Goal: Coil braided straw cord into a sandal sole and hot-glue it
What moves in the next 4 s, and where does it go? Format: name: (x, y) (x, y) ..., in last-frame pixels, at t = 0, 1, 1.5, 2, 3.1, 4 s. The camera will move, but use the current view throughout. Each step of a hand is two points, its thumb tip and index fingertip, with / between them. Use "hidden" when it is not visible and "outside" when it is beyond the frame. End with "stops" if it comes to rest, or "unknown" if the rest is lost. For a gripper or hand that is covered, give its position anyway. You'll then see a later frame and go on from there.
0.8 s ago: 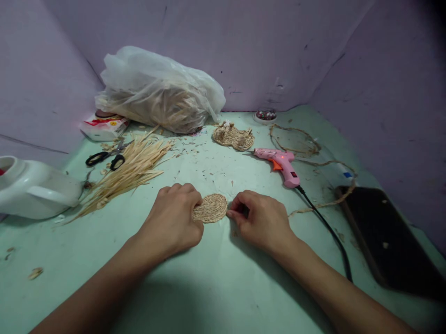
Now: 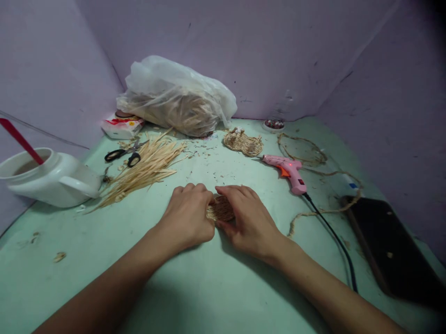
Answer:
coiled straw sandal sole: (217, 209) (218, 209) (219, 209) (211, 212) (203, 214) (211, 209)
left hand: (208, 216)/(210, 212) (208, 218)/(211, 210) (209, 218)/(211, 210) (197, 221)/(207, 205) (177, 207)/(180, 209) (181, 202)/(184, 206)
right hand: (220, 222)/(214, 191) (226, 225)/(221, 190) (231, 219)/(226, 187) (222, 225)/(210, 192) (220, 222)/(205, 190) (224, 222)/(209, 188)

